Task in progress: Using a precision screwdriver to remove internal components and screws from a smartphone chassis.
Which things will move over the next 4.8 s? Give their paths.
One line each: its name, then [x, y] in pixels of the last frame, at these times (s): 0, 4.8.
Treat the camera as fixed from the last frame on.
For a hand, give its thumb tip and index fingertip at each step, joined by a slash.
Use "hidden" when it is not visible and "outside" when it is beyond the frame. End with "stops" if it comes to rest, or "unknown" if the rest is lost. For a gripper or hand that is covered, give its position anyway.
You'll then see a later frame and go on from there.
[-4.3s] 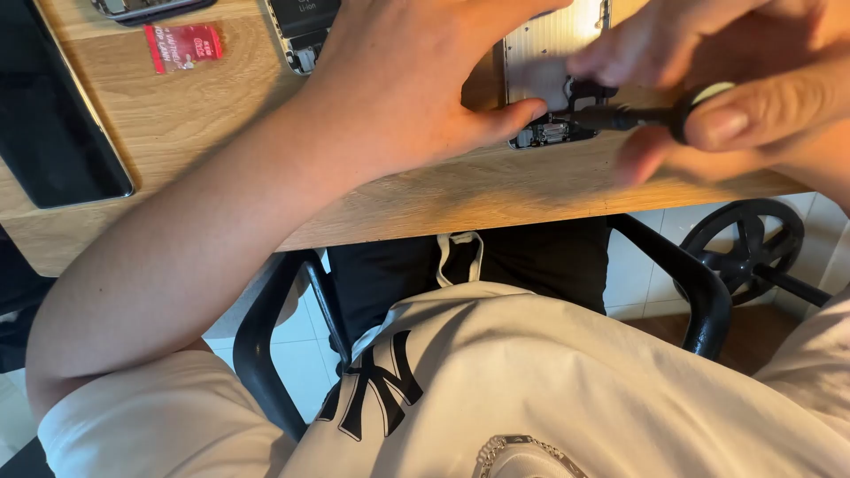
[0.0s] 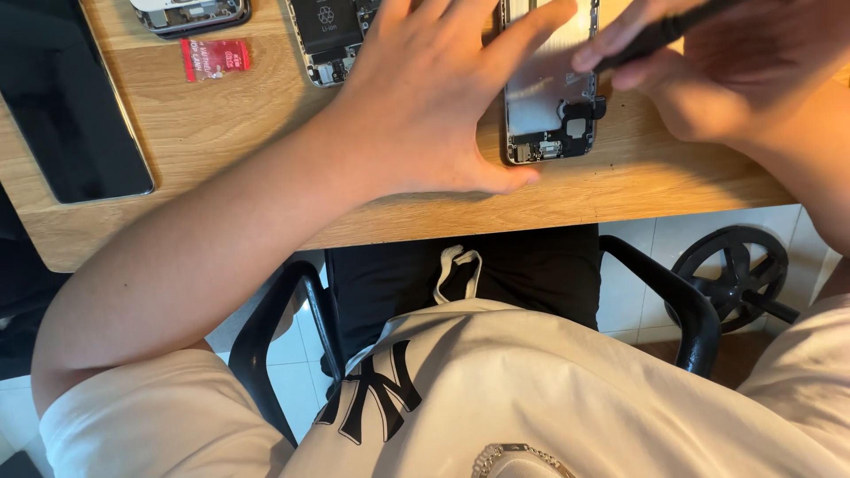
left hand: [537, 173]/[556, 2] [546, 44]/[536, 50]

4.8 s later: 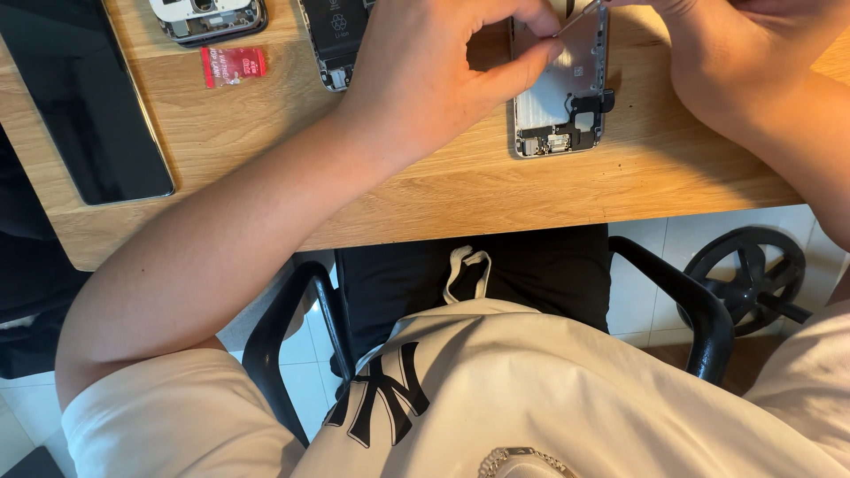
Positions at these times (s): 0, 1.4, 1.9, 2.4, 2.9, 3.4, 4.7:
black precision screwdriver: hidden hidden hidden [653, 46] [622, 83] [626, 87] [675, 63]
left hand: [554, 45]/[544, 51] [543, 58]/[543, 62] [547, 56]/[539, 60] [547, 139]/outside [532, 173]/[564, 12] [532, 167]/[560, 14] [565, 109]/[558, 108]

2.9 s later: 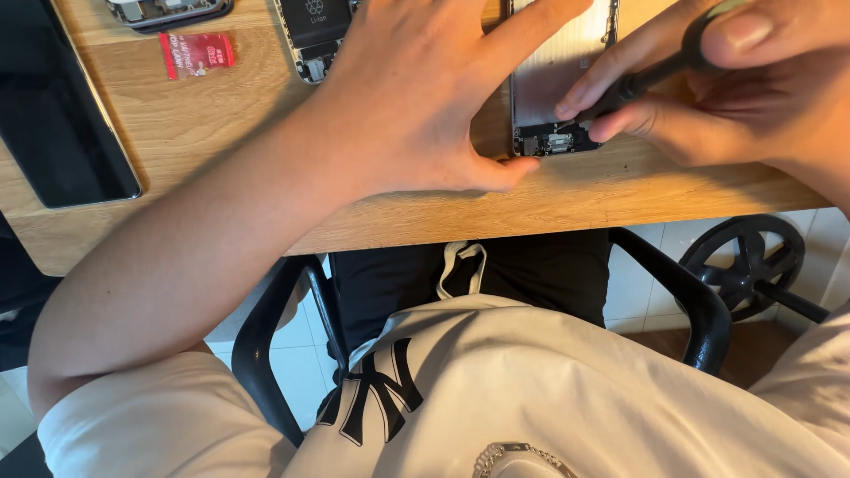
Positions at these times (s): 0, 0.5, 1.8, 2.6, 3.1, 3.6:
black precision screwdriver: [648, 77] [648, 77] [704, 49] [643, 89] [639, 90] [637, 112]
left hand: [537, 170]/outside [537, 163]/outside [579, 104]/[570, 103] [537, 114]/[554, 39] [537, 115]/[553, 44] [550, 113]/[559, 35]
right hand: [607, 136]/[704, 36] [604, 125]/[610, 94] [651, 52]/[669, 56] [607, 125]/[661, 45] [594, 129]/[635, 81] [639, 145]/[678, 104]

